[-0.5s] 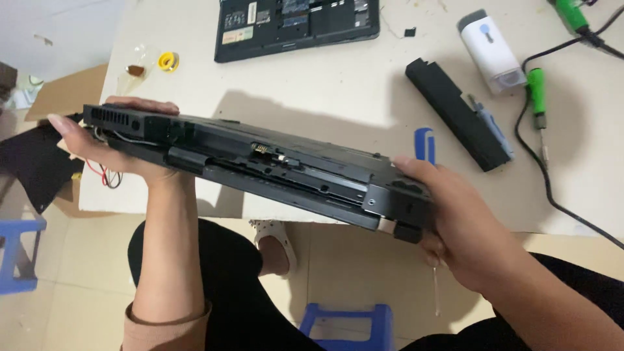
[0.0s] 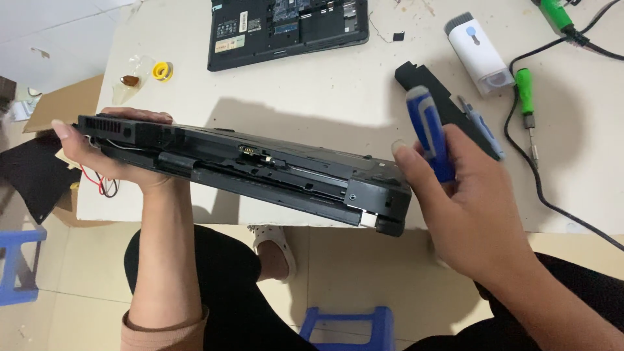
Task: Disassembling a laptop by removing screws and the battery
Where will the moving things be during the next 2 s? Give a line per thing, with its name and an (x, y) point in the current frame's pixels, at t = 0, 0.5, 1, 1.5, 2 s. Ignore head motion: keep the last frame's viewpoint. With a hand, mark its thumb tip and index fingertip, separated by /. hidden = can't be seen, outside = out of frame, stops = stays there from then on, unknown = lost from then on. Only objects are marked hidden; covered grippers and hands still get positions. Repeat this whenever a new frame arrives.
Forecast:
black laptop with empty battery bay: (246, 168) (255, 165) (261, 170) (259, 171) (277, 157)
blue and gray screwdriver: (442, 168) (450, 200) (446, 221) (442, 238) (483, 207)
left hand: (61, 131)/(144, 131) (68, 125)/(149, 123) (80, 111)/(123, 108) (82, 113)/(120, 108) (86, 82)/(127, 86)
right hand: (402, 149)/(408, 172) (367, 226)/(385, 158) (368, 228)/(389, 180) (366, 223)/(381, 174) (391, 205)/(394, 163)

